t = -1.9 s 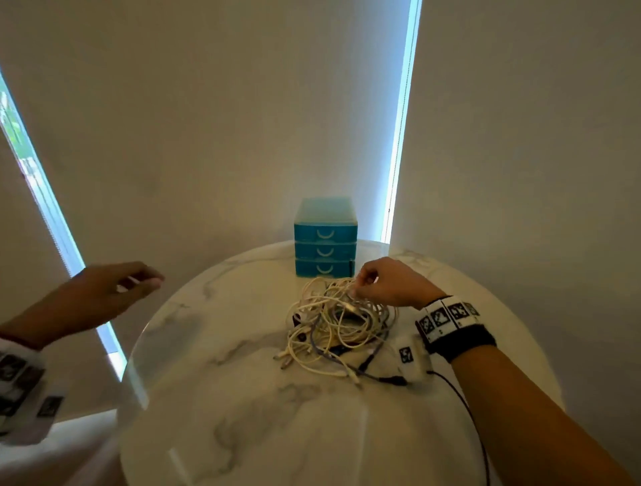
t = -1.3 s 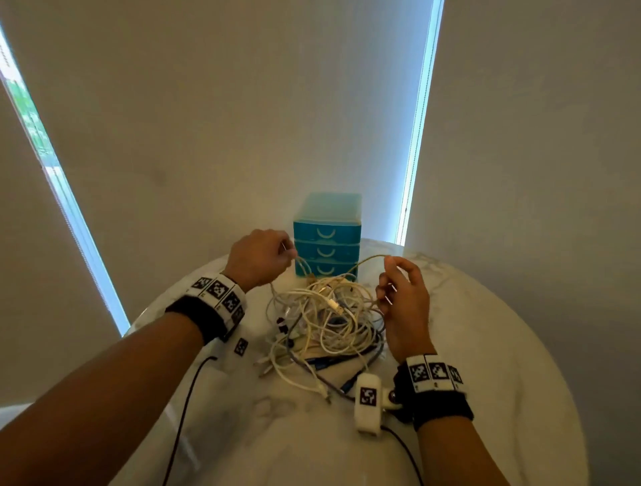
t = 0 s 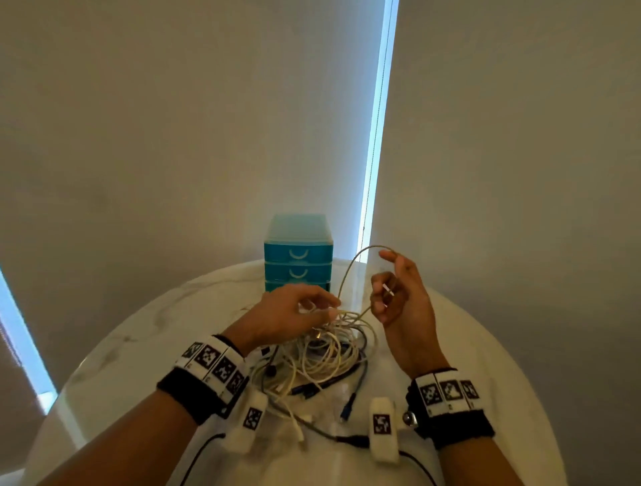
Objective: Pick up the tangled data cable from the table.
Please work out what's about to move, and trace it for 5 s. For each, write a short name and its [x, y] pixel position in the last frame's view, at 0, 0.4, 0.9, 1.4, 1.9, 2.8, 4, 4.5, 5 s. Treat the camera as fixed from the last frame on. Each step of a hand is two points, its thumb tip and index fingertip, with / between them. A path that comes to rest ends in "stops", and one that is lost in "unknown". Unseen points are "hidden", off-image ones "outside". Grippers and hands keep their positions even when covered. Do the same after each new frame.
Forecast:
tangled bundle of data cables: [319, 351] [320, 347] [308, 352] [311, 357] [310, 350] [306, 356] [307, 358] [300, 348] [306, 350]
beige braided data cable: [363, 251] [354, 218] [378, 251] [390, 268] [345, 236] [308, 265] [310, 251] [258, 223] [368, 210]
left hand: [336, 313]/[339, 304] [320, 240]/[315, 241] [310, 273]/[311, 271] [318, 298]/[318, 294] [280, 280]/[296, 270] [307, 282]/[311, 282] [325, 308]/[328, 291] [268, 251]/[268, 252] [284, 357]/[282, 349]
right hand: [400, 262]/[380, 258] [360, 278]/[368, 275] [334, 290]/[330, 295] [349, 279]/[337, 280] [381, 274]/[377, 256] [324, 313]/[326, 304] [320, 287]/[320, 278] [334, 311]/[332, 299] [373, 210]/[379, 226]

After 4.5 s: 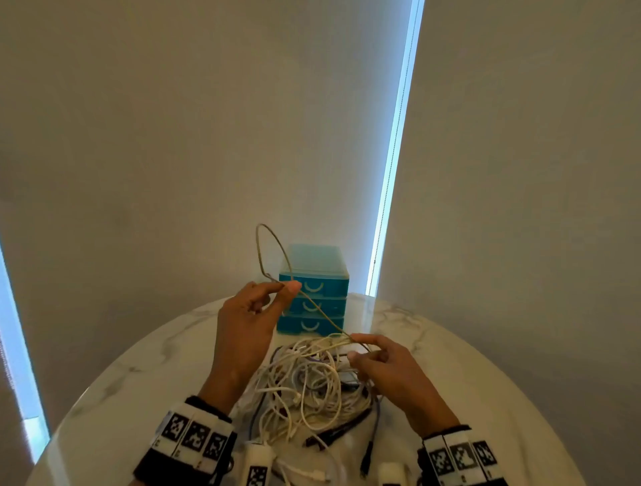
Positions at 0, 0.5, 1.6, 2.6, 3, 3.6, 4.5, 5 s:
tangled bundle of data cables: [312, 389] [321, 392] [305, 400] [304, 403] [304, 403] [304, 403] [347, 387] [335, 376]
beige braided data cable: [280, 256] [392, 248] [398, 324] [277, 170] [196, 274] [45, 465] [118, 434] [113, 440]
white USB data cable: hidden hidden hidden hidden hidden hidden [321, 339] [321, 291]
left hand: [290, 285]/[290, 286] [303, 402]/[299, 391] [240, 272]/[261, 250] [307, 181]/[316, 225] [255, 258]/[272, 276] [273, 279]/[282, 292] [319, 346]/[317, 338] [296, 316]/[300, 340]
right hand: [351, 350]/[350, 338] [397, 249]/[402, 265] [434, 303]/[431, 304] [300, 248]/[291, 237] [331, 264]/[321, 270] [294, 339]/[302, 319] [373, 348]/[368, 370] [354, 282]/[351, 282]

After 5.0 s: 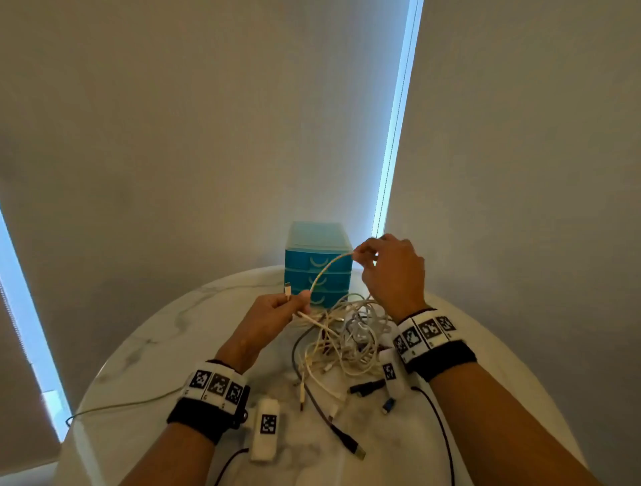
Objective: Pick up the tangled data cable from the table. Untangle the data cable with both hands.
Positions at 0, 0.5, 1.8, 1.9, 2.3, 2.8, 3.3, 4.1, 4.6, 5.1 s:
tangled bundle of data cables: [346, 341] [338, 341] [356, 349] [357, 344] [353, 354] [347, 350] [349, 350] [350, 350] [348, 352] [355, 339]
beige braided data cable: [140, 402] [142, 401] [142, 409] [142, 409] [130, 419] [139, 416] [147, 409] [145, 418] [150, 409] [141, 421]
white USB data cable: [329, 265] [326, 262] [397, 295] [398, 293] [410, 358] [392, 348] [392, 341] [375, 258] [366, 239] [346, 243]
left hand: [305, 288]/[308, 311] [312, 293]/[313, 298] [339, 308]/[341, 298] [337, 301]/[340, 298] [312, 282]/[318, 290] [330, 306]/[325, 301] [332, 292]/[324, 267] [337, 310]/[330, 308] [326, 283]/[322, 281] [339, 318]/[338, 318]
right hand: [360, 256]/[356, 256] [368, 278]/[359, 276] [371, 274]/[358, 271] [372, 271]/[360, 267] [359, 299]/[367, 291] [364, 297]/[361, 294] [357, 291]/[355, 296] [341, 304]/[347, 307] [337, 307]/[340, 301] [358, 270]/[357, 268]

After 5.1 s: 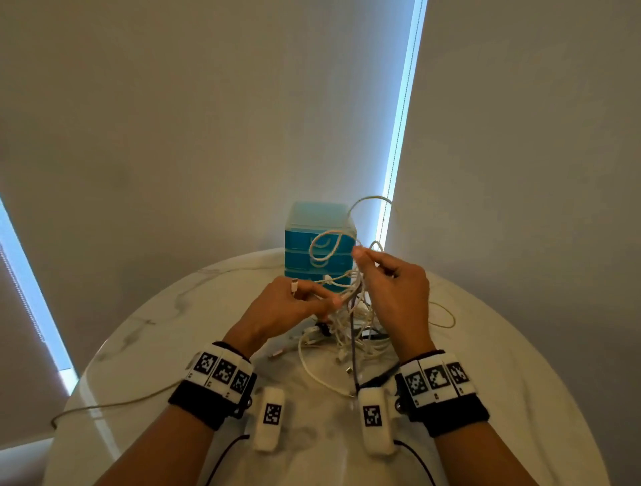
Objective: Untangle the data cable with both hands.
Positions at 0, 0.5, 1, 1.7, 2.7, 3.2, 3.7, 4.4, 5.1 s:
tangled bundle of data cables: [351, 321] [345, 309] [337, 313] [358, 315] [344, 308] [333, 320] [331, 313] [322, 325] [336, 326]
beige braided data cable: [132, 401] [142, 381] [127, 370] [120, 397] [141, 393] [136, 400] [126, 405] [111, 413] [114, 413]
white USB data cable: [346, 220] [329, 182] [312, 216] [330, 172] [313, 245] [325, 261] [321, 250] [314, 279] [332, 282]
left hand: [338, 300]/[338, 300] [351, 263]/[344, 255] [307, 196]/[308, 207] [353, 291]/[340, 280] [336, 259]/[335, 267] [328, 259]/[322, 268] [328, 275]/[326, 260] [322, 293]/[333, 301] [342, 320]/[346, 310]
right hand: [358, 249]/[358, 247] [346, 198]/[346, 200] [354, 294]/[360, 273] [367, 219]/[355, 232] [353, 298]/[359, 291] [345, 302]/[344, 309] [335, 277]/[336, 283] [347, 276]/[346, 281] [357, 296]/[367, 297]

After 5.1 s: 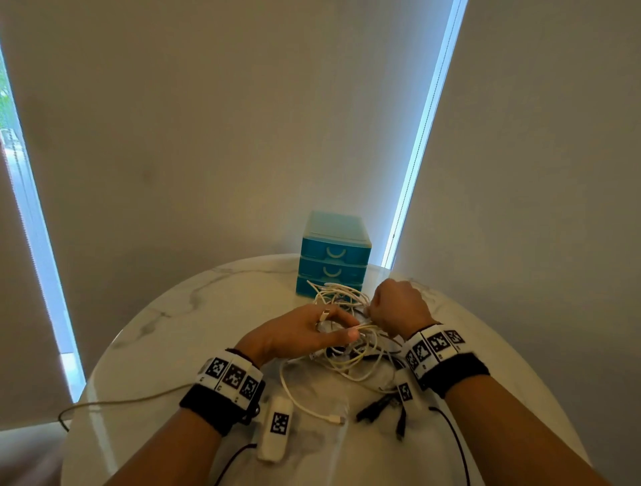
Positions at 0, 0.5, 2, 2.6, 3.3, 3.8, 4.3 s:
tangled bundle of data cables: [353, 336] [367, 326] [366, 341] stops
beige braided data cable: [135, 400] [138, 400] [122, 401] [117, 393] [133, 387] [134, 397] [125, 399]
white USB data cable: [346, 293] [365, 198] [435, 214] [276, 230] [196, 303] [183, 328] [186, 318]
left hand: [357, 331]/[360, 322] [353, 327]/[360, 324] [276, 238]/[295, 262] [250, 234]/[278, 244] [318, 267]/[325, 262] [324, 284]/[333, 286] [301, 267]/[311, 297]
right hand: [368, 309]/[378, 311] [390, 215]/[388, 225] [455, 206]/[447, 199] [311, 238]/[304, 223] [315, 316]/[324, 299] [336, 290]/[344, 283] [361, 284]/[362, 280]

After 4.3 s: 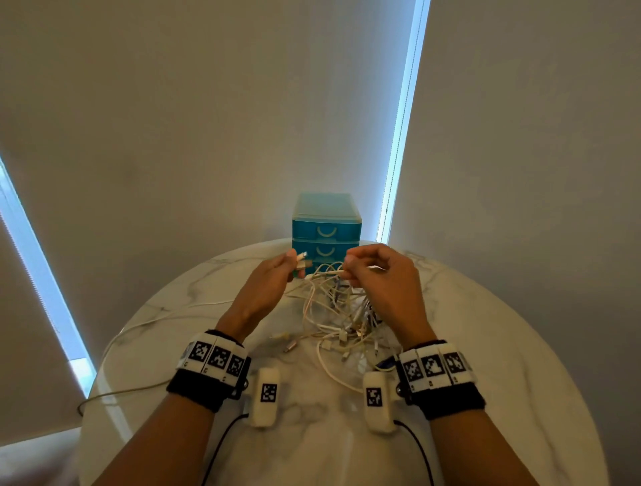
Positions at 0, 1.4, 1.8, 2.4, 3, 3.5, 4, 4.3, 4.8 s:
tangled bundle of data cables: [346, 311] [360, 300] [371, 290] [360, 300] [328, 305] [348, 305] [368, 302] stops
beige braided data cable: [130, 391] [130, 382] [162, 344] [163, 360] [146, 372] [141, 367] [140, 361] [140, 360] [134, 360]
white USB data cable: [180, 309] [173, 315] [210, 285] [192, 326] [161, 328] [157, 336] [153, 336] [149, 344] [143, 346]
left hand: [290, 248]/[304, 277] [314, 280]/[308, 287] [316, 213]/[315, 225] [321, 249]/[324, 251] [314, 248]/[314, 249] [307, 240]/[315, 269] [237, 226]/[259, 233] [230, 216]/[258, 235] [217, 218]/[258, 240]
right hand: [351, 258]/[351, 255] [348, 305]/[346, 307] [358, 304]/[355, 306] [364, 252]/[361, 259] [343, 236]/[340, 218] [320, 264]/[308, 283] [314, 301]/[315, 284] [343, 295]/[336, 286] [318, 307]/[306, 291]

